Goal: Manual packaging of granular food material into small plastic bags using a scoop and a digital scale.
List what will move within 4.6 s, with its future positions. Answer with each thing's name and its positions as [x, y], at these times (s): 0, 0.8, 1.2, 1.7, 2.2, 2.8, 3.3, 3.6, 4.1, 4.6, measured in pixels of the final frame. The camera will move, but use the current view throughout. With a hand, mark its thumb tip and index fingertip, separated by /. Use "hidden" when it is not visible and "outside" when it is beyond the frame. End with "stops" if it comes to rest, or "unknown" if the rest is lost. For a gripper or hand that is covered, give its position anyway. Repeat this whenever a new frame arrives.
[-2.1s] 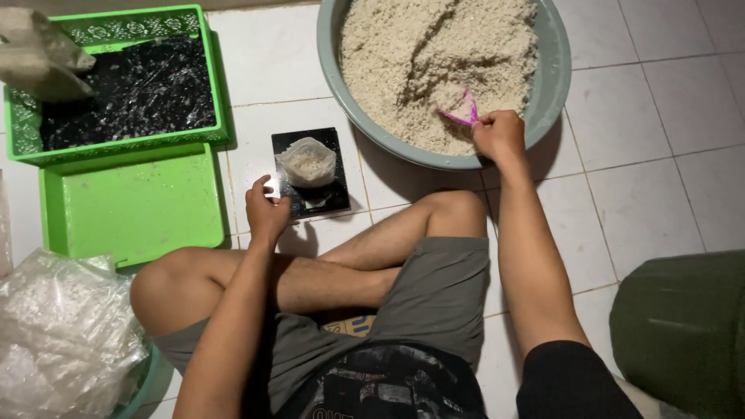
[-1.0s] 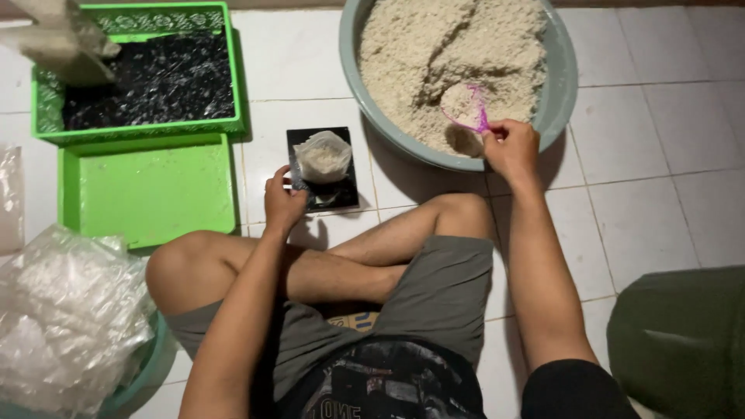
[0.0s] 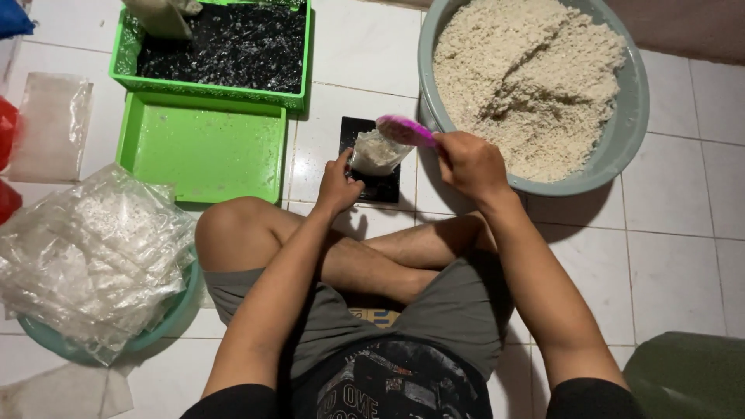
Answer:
magenta plastic scoop: [414, 133] [545, 124] [558, 139] [536, 138] [544, 143] [540, 145] [507, 131] [442, 133] [419, 131] [540, 114]
left hand: [357, 185]/[350, 151] [347, 174]/[326, 143] [348, 173]/[327, 144] [344, 179]/[323, 148] [342, 179]/[323, 150] [343, 179]/[325, 148] [351, 178]/[344, 146] [358, 184]/[350, 148] [359, 185]/[352, 149] [356, 181]/[346, 154]
right hand: [442, 150]/[436, 142] [559, 151]/[560, 146] [580, 164]/[575, 159] [547, 157]/[542, 154] [558, 163]/[556, 158] [556, 166]/[554, 161] [527, 157]/[527, 145] [464, 154]/[462, 144] [443, 146]/[439, 139] [558, 144]/[563, 133]

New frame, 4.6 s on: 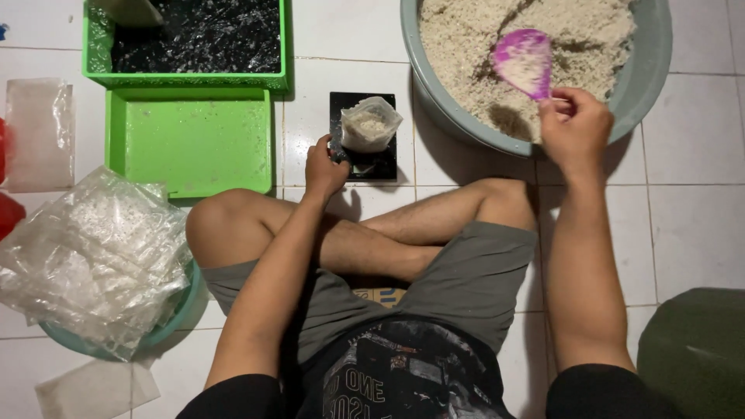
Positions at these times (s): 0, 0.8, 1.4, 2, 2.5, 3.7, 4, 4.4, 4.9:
magenta plastic scoop: [530, 73] [523, 115] [551, 102] [520, 89] [416, 100] [419, 93] [399, 108] [481, 70] [532, 104]
right hand: [551, 106]/[557, 93] [541, 129]/[535, 126] [563, 126]/[563, 120] [539, 119]/[541, 108] [441, 118]/[437, 107] [446, 112]/[444, 101] [431, 123]/[424, 113] [502, 100]/[505, 84] [549, 122]/[545, 117]

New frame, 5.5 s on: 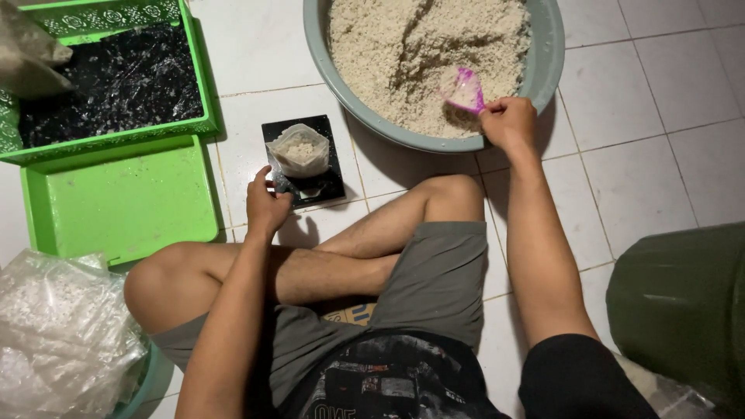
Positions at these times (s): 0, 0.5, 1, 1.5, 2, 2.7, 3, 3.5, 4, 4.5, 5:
magenta plastic scoop: [468, 95] [461, 99] [430, 95] [327, 126] [387, 85] [468, 85] [457, 96] [455, 93] [378, 106] [338, 123] [454, 88]
right hand: [488, 116]/[485, 110] [484, 117]/[482, 112] [453, 116]/[451, 104] [358, 143]/[351, 135] [410, 115]/[411, 103] [492, 111]/[488, 104] [476, 112]/[473, 107] [477, 113]/[475, 105] [405, 126]/[400, 114] [363, 137]/[358, 131] [472, 119]/[471, 109]

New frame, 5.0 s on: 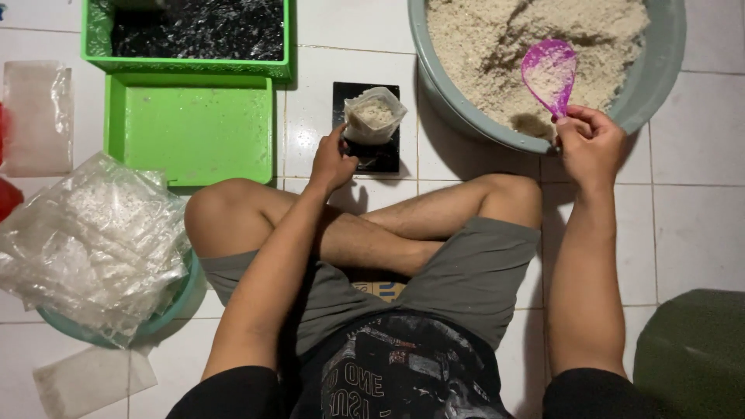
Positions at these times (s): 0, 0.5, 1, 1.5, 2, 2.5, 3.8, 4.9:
magenta plastic scoop: [553, 86] [558, 88] [532, 104] stops
left hand: [350, 160]/[346, 125] [346, 156]/[339, 123] [341, 115]/[339, 99] [349, 113]/[348, 97] [348, 113]/[347, 99] [350, 111]/[349, 100] [350, 111]/[349, 102] [348, 114]/[347, 109]
right hand: [566, 123]/[567, 113] [575, 121]/[578, 112] [438, 117]/[437, 96] [414, 107]/[389, 88] [397, 128]/[385, 85] [393, 67]/[361, 90] [381, 118]/[381, 97] [400, 114]/[410, 83]

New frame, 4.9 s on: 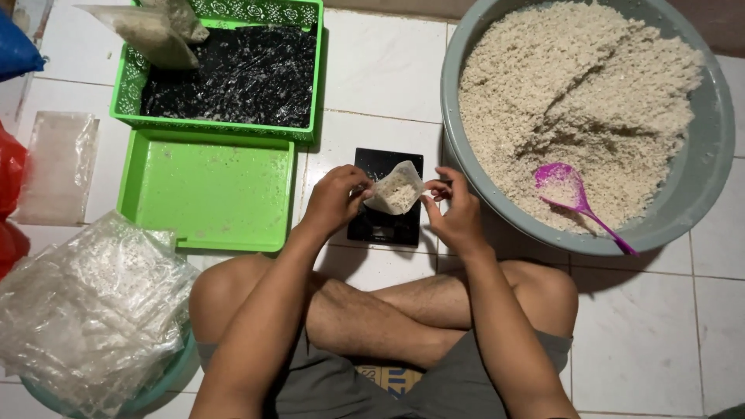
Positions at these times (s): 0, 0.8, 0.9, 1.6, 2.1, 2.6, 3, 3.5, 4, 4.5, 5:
right hand: [426, 198]/[439, 169] [425, 193]/[437, 175] [422, 190]/[434, 174] [416, 190]/[428, 170] [418, 186]/[433, 178] [420, 191]/[431, 177] [417, 189]/[434, 172] [419, 190]/[431, 177] [429, 186]/[430, 180] [419, 186]/[400, 168] [425, 183]/[437, 163]

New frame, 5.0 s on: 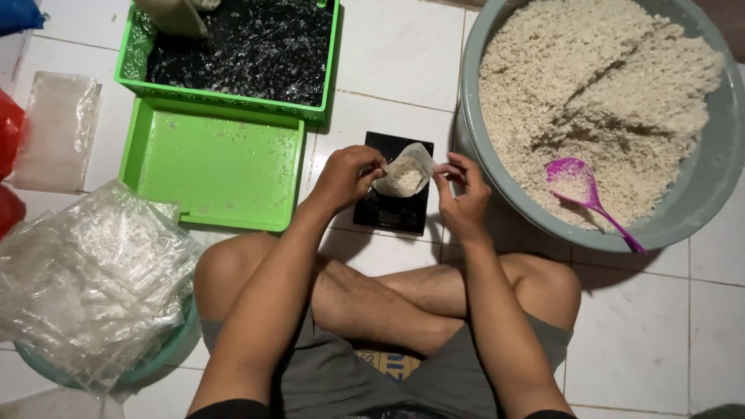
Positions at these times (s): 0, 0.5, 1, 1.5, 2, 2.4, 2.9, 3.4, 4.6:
small clear plastic bag of grains: [405, 172] [405, 174] [384, 173] [381, 172] [384, 173] [385, 172] [382, 172] [384, 173] [390, 170]
left hand: [380, 175]/[381, 171] [372, 166]/[374, 165] [372, 163]/[373, 162] [374, 158]/[375, 144] [373, 158]/[371, 136] [375, 162]/[372, 128] [371, 162]/[370, 110] [373, 162]/[370, 112] [373, 161]/[383, 125]
right hand: [436, 172]/[450, 153] [444, 168]/[458, 165] [396, 173]/[396, 148] [393, 167]/[396, 159] [393, 167]/[398, 159] [391, 167]/[397, 160] [396, 168]/[398, 157] [396, 166]/[396, 158] [405, 166]/[402, 160]

